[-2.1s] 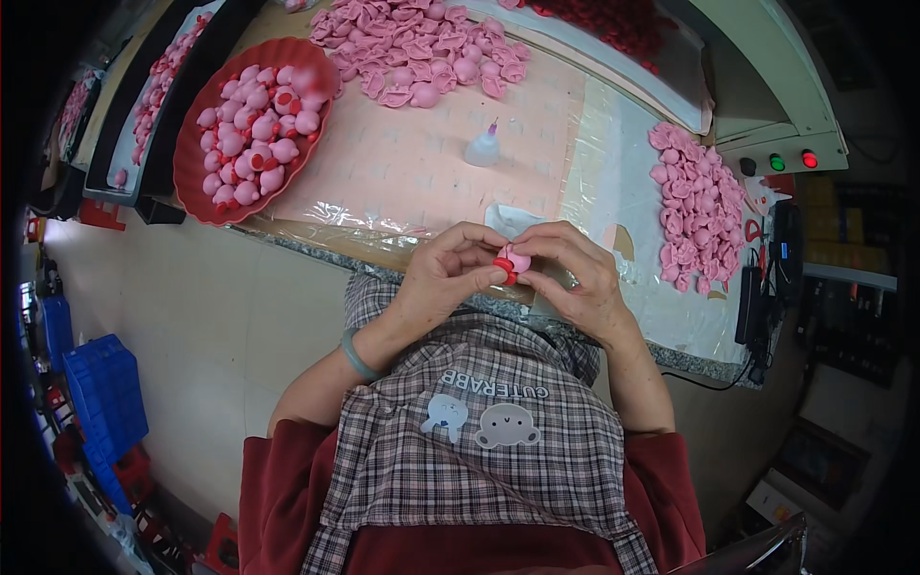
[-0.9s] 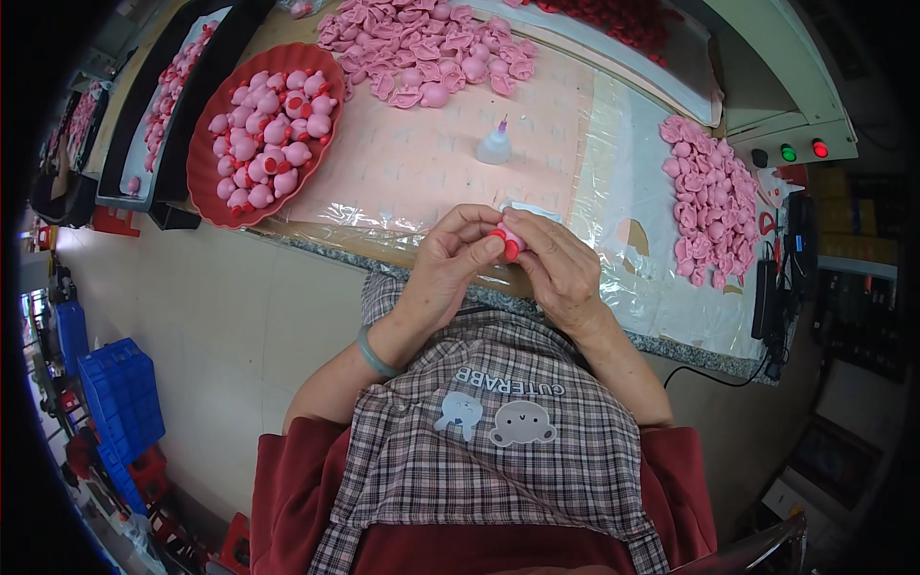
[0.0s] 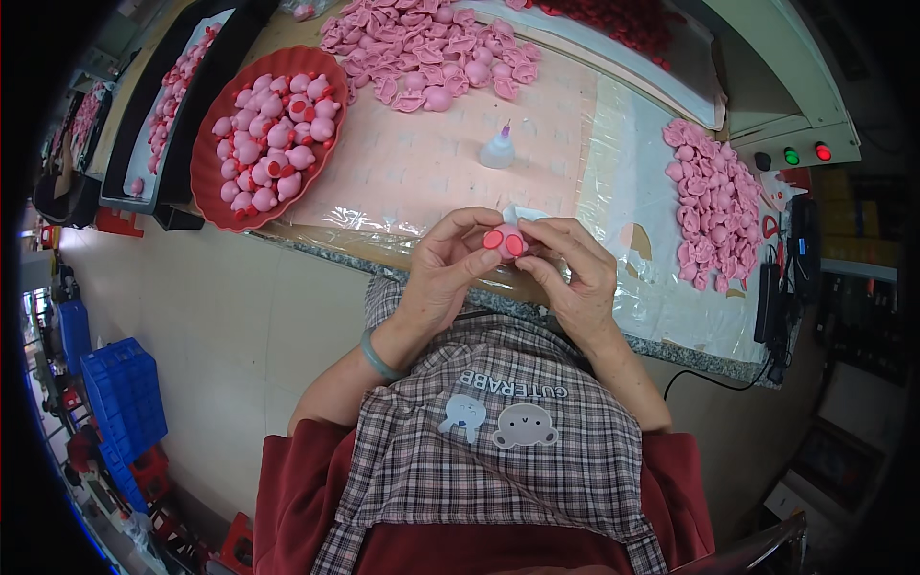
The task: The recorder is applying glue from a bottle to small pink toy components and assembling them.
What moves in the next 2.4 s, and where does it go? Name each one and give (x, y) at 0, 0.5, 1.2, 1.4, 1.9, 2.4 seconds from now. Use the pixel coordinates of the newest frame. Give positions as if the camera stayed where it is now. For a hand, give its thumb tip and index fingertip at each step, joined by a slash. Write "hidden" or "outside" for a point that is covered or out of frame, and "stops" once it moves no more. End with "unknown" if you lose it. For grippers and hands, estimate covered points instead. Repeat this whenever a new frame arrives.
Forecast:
pink round toy with red feet: (506, 241) (515, 254) (527, 257) (526, 260) (525, 259) (524, 249)
left hand: (497, 256)/(500, 213) (506, 267)/(512, 234) (510, 265)/(514, 248) (515, 267)/(517, 251) (509, 265)/(513, 253) (510, 263)/(511, 237)

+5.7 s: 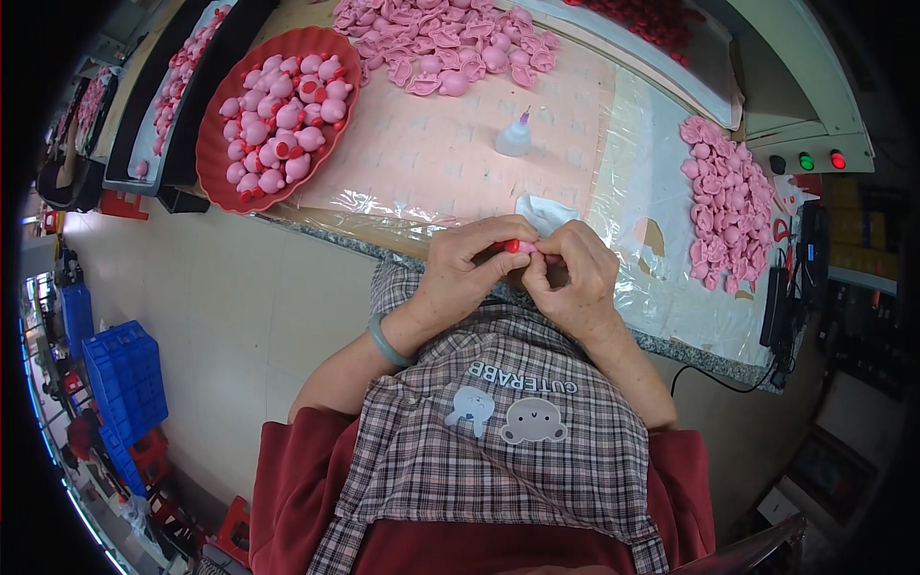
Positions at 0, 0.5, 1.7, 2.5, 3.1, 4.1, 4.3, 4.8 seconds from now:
left hand: (520, 256)/(530, 235) (521, 254)/(529, 225) (505, 240)/(513, 222) (520, 251)/(524, 221) (522, 248)/(535, 216) (525, 257)/(535, 236) stops
right hand: (537, 251)/(548, 251) (539, 247)/(548, 242) (523, 254)/(532, 223) (531, 258)/(535, 219) (553, 244)/(553, 230) (549, 247)/(555, 247) stops

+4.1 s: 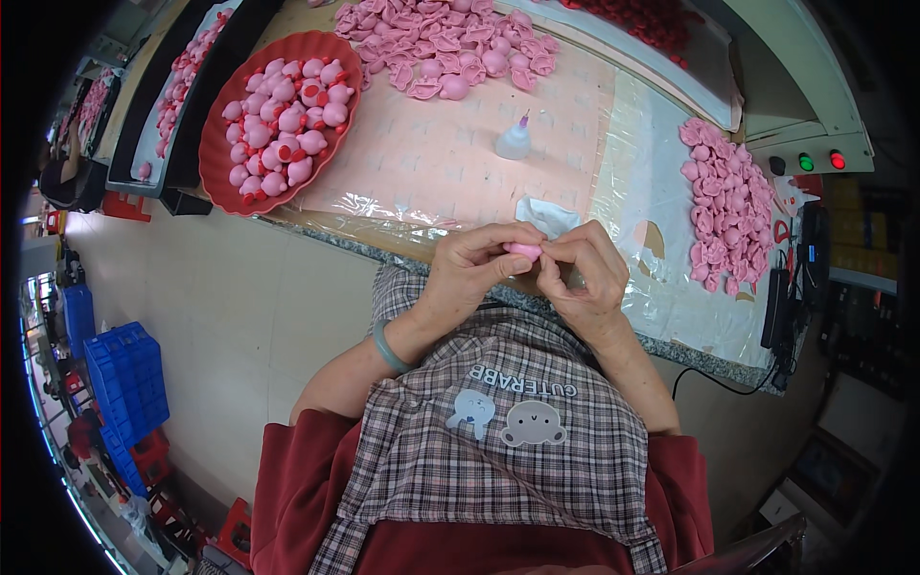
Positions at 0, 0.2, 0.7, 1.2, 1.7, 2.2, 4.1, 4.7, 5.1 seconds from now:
pink round toy with red feet: (525, 252) (525, 252) (525, 253) (524, 251) (518, 236) (525, 252) (515, 237) (339, 143) hidden
left hand: (526, 260)/(535, 238) (526, 260)/(535, 238) (526, 260)/(535, 240) (525, 257)/(535, 236) (513, 244)/(521, 215) (514, 252)/(514, 231) (514, 248)/(521, 221) (351, 157)/(350, 125) (394, 111)/(406, 79)
right hand: (549, 250)/(555, 250) (549, 250)/(553, 247) (548, 252)/(551, 247) (550, 251)/(552, 246) (537, 253)/(547, 215) (522, 259)/(529, 221) (537, 235)/(540, 224) (555, 227)/(549, 200) (597, 203)/(590, 185)

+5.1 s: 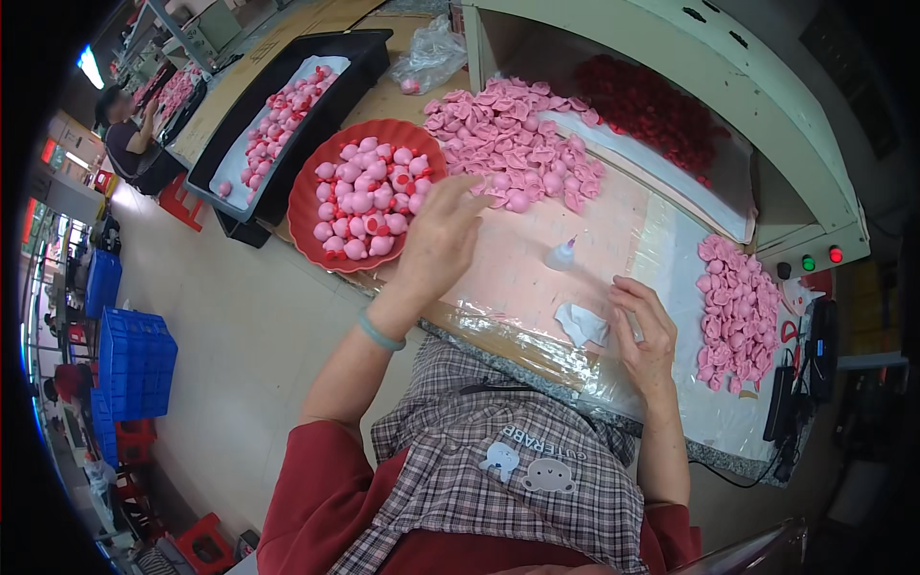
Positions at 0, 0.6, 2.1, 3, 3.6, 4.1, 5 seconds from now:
red toy feet piece: hidden hidden (566, 318) (558, 326) (554, 329) (560, 332) (552, 340)
left hand: (471, 216)/(485, 192) (517, 209)/(532, 191) (544, 339)/(557, 312) (544, 343)/(546, 314) stops
right hand: (620, 313)/(615, 298) (685, 205)/(682, 193) (569, 327)/(568, 317) (566, 330)/(561, 324) (557, 343)/(555, 323) (550, 348)/(554, 332) (550, 347)/(557, 321)

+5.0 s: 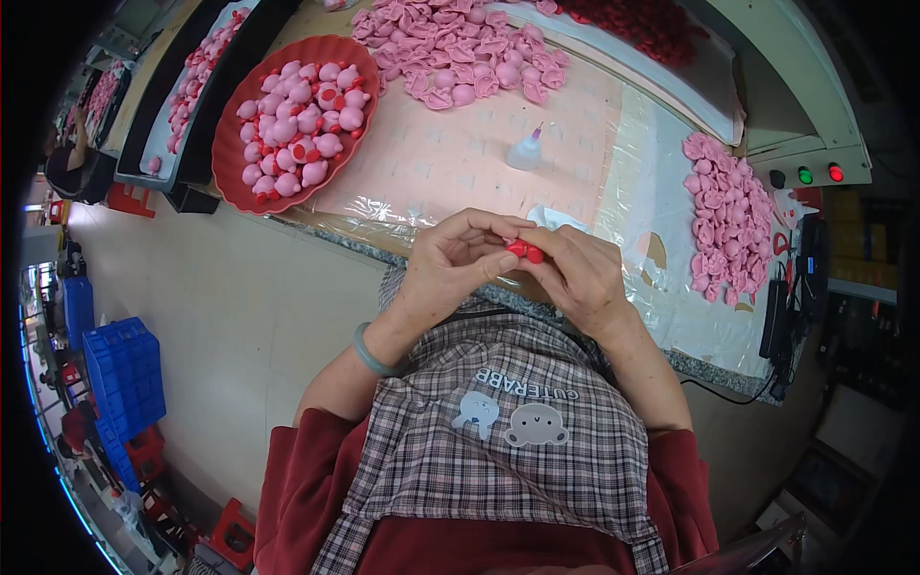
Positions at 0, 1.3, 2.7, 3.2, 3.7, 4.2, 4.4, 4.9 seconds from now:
pink toy half shell: (520, 244) (531, 246) (512, 226) (537, 243) stops
red toy feet piece: (526, 252) (526, 261) (508, 244) (530, 260) stops
glue bottle with purple nozzle: (526, 152) (526, 152) (595, 204) (627, 241) (618, 262) (609, 262) (607, 263) (602, 262)
left hand: (512, 260)/(513, 226) (515, 268)/(513, 211) (491, 242)/(513, 199) (519, 263)/(538, 216) (523, 268)/(538, 221) stops
right hand: (524, 260)/(529, 228) (526, 271)/(543, 236) (600, 206)/(590, 182) (632, 244)/(642, 189) (607, 274)/(643, 208) (595, 276)/(631, 211) (592, 273)/(629, 210) (595, 269)/(623, 208)

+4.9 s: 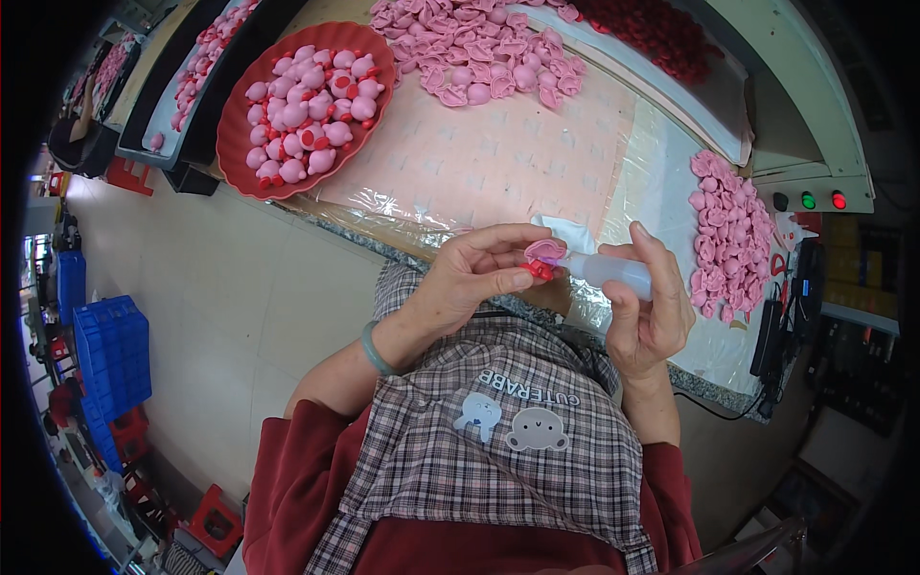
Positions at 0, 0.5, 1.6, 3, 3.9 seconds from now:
pink toy half shell: (545, 252) (547, 254) (546, 257) (536, 246) (531, 238)
left hand: (531, 276)/(546, 230) (533, 276)/(549, 231) (532, 276)/(550, 235) (523, 269)/(537, 225) (521, 264)/(531, 219)
right hand: (604, 281)/(636, 222) (605, 280)/(639, 221) (608, 273)/(639, 219) (599, 284)/(641, 240) (601, 277)/(646, 233)

